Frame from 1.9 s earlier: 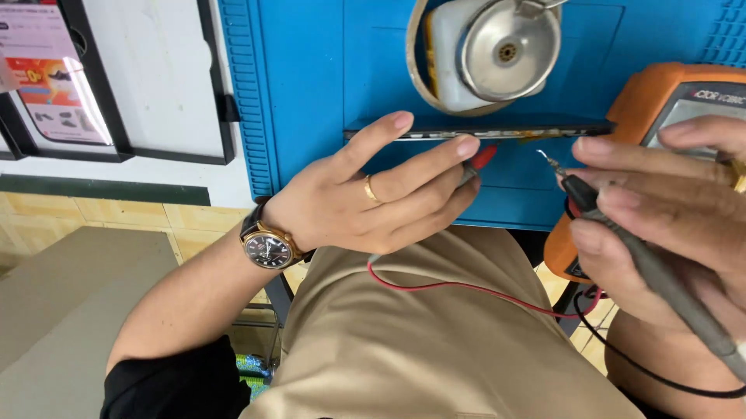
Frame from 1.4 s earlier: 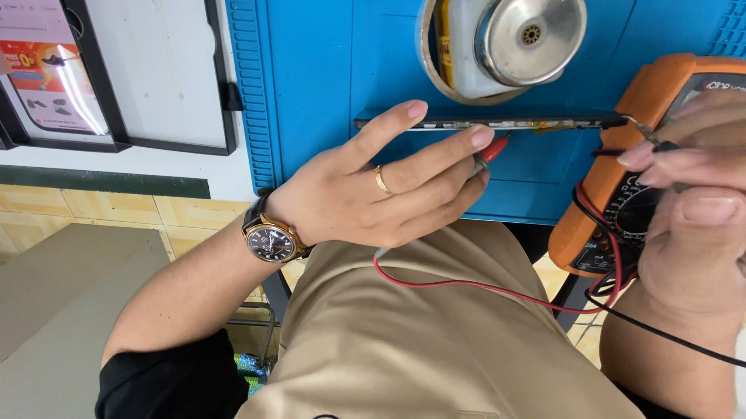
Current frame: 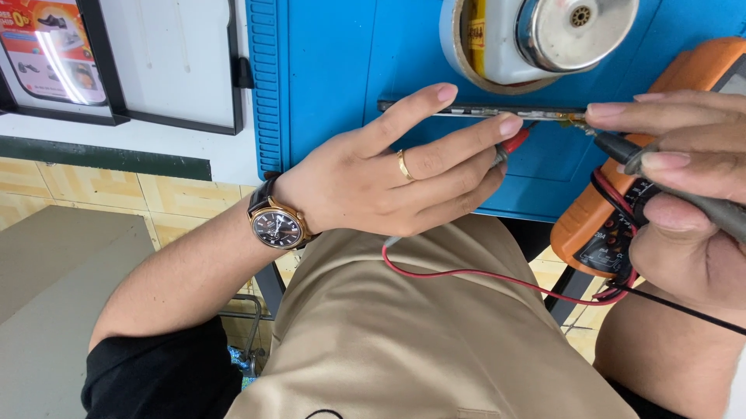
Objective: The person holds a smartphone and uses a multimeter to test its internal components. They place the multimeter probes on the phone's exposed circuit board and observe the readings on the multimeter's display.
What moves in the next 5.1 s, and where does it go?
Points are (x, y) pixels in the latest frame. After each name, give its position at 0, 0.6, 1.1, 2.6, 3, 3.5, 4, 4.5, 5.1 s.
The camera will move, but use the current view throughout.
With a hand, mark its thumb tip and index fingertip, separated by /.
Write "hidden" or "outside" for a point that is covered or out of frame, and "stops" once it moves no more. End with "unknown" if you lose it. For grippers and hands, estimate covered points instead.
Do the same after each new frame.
opened smartphone with exposed circuit board: (492, 111) (492, 111) (492, 111) (509, 111) (507, 109) (509, 106) (511, 107) (513, 110) (518, 103)
black multimeter probe: (694, 198) (695, 198) (692, 214) (729, 286) outside outside outside outside outside
left hand: (486, 176)/(507, 156) (488, 177)/(505, 155) (487, 177)/(508, 158) (500, 180)/(522, 162) (504, 174)/(520, 161) (501, 171)/(519, 162) (505, 175)/(525, 161) (507, 178)/(522, 163) (507, 171)/(521, 161)
right hand: (660, 213)/(644, 168) (643, 199)/(638, 166) (619, 208)/(622, 168) (604, 215)/(637, 182) (684, 200)/(686, 165) (687, 190)/(673, 156) (657, 195)/(661, 165) (641, 210)/(662, 180) (716, 198)/(703, 159)

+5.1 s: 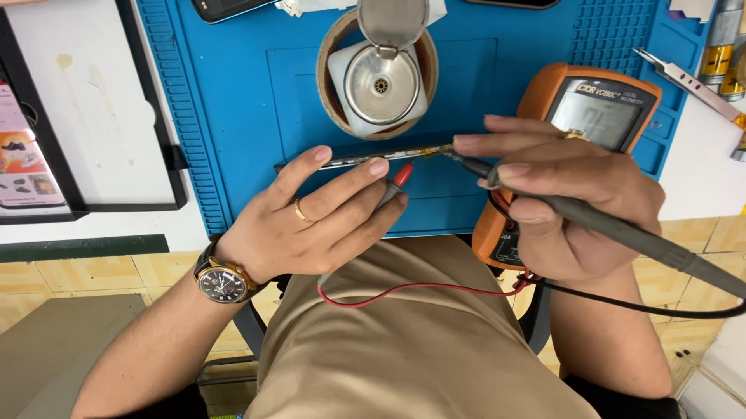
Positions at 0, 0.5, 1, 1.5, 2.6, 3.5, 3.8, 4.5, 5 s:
opened smartphone with exposed circuit board: (373, 155) (372, 155) (373, 155) (371, 154) (384, 152) (388, 148) stops
black multimeter probe: (600, 223) (581, 225) (567, 234) (560, 236) (591, 271) (534, 255) (531, 248) (539, 241) (548, 239)
left hand: (391, 205)/(402, 195) (385, 208)/(397, 198) (383, 206)/(399, 196) (382, 207)/(397, 198) (381, 203)/(395, 197) (387, 199)/(400, 197) (388, 197)/(400, 197) (390, 190)/(399, 197) (390, 189)/(399, 195)
right hand: (519, 205)/(506, 175) (520, 209)/(509, 178) (494, 215)/(491, 183) (485, 214)/(487, 183) (551, 228)/(550, 202) (500, 219)/(505, 203) (499, 217)/(507, 199) (525, 230)/(522, 200) (535, 228)/(538, 193)

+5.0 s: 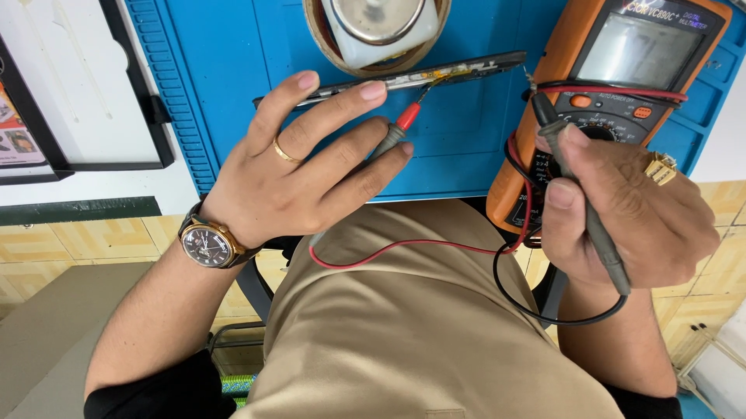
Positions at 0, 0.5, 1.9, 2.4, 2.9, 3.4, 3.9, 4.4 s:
opened smartphone with exposed circuit board: (393, 80) (393, 77) hidden hidden (391, 90) (390, 95) (410, 96) (402, 99)
red multimeter probe: (388, 141) (387, 142) hidden (421, 140) (417, 133) (408, 130) (408, 126) (412, 125)
black multimeter probe: (582, 196) (586, 193) hidden hidden (632, 157) (622, 117) (603, 134) (579, 112)

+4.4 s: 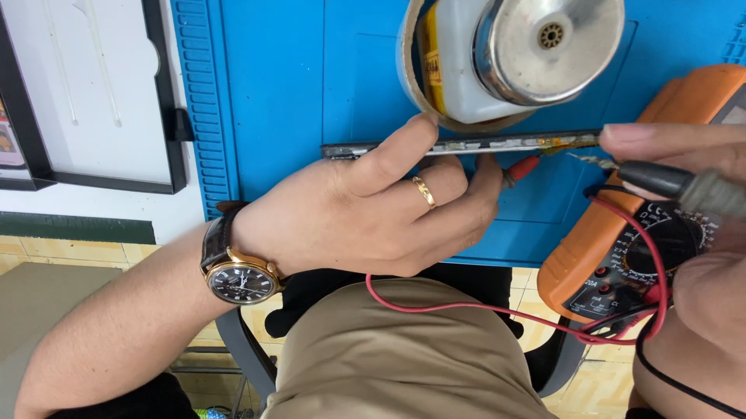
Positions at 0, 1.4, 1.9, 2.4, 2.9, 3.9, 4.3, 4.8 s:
opened smartphone with exposed circuit board: (484, 144) (494, 141) (554, 143) (547, 136) (486, 138) (492, 138) (494, 138) (503, 139)
red multimeter probe: (506, 178) (531, 184) (512, 170) (522, 173) (533, 177) (519, 174) (515, 177) (525, 174)
black multimeter probe: (703, 191) outside outside (740, 330) (721, 311) (629, 307) (641, 309) (653, 306)
left hand: (483, 217)/(490, 171) (507, 221)/(520, 185) (470, 221)/(463, 202) (482, 229)/(469, 197) (517, 227)/(508, 193) (500, 219)/(513, 185) (498, 221)/(510, 186) (501, 219)/(517, 185)
right hand: (672, 262)/(614, 137) (614, 259)/(646, 215) outside (710, 301)/(737, 267) (644, 331)/outside (543, 261)/(622, 215) (543, 261)/(640, 217) (557, 257)/(660, 244)

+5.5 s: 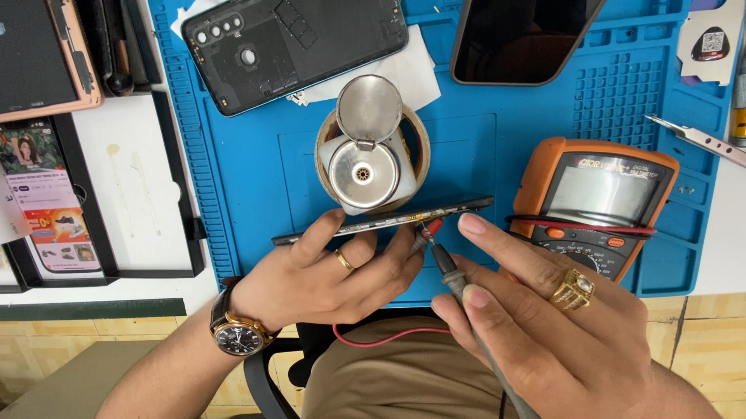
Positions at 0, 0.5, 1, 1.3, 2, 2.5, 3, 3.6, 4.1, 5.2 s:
black multimeter probe: (484, 338) (481, 335) (478, 335) (477, 335) (482, 337) (481, 335) (478, 334) (477, 334) (495, 347) (439, 324)
left hand: (407, 276)/(423, 248) (406, 275)/(416, 247) (406, 276)/(418, 247) (408, 275)/(419, 245) (404, 278)/(417, 248) (405, 275)/(416, 246) (406, 275)/(417, 247) (407, 277)/(418, 248) (402, 270)/(417, 244) (394, 276)/(404, 243)
right hand: (435, 309)/(464, 288) (433, 306)/(453, 277) (427, 308)/(451, 280) (427, 310)/(450, 280) (429, 306)/(455, 284) (429, 307)/(454, 282) (427, 312)/(450, 282) (428, 309)/(451, 286) (453, 341)/(475, 312) (412, 310)/(413, 306)

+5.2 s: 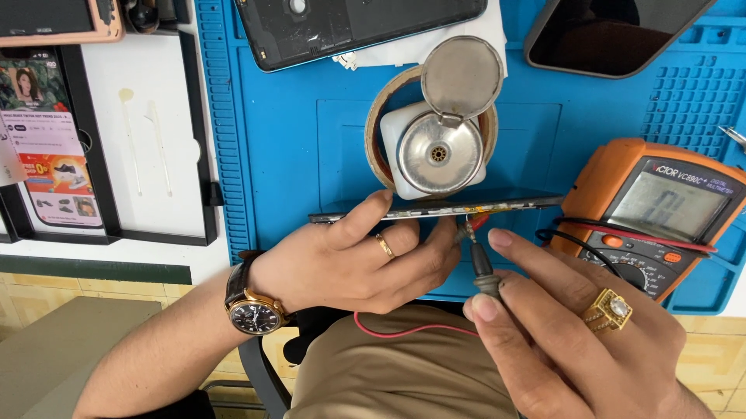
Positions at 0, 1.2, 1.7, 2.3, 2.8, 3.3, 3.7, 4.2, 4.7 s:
black multimeter probe: (506, 332) (509, 336) (508, 333) (510, 329) (509, 330) (516, 338) (539, 337) (530, 332) (527, 329)
right hand: (472, 312)/(478, 309) (469, 317)/(480, 313) (471, 308)/(479, 307) (470, 307)/(481, 304) (468, 311)/(479, 302) (467, 310)/(487, 302) (493, 326)/(528, 297) (481, 312)/(517, 286) (477, 316)/(511, 288)

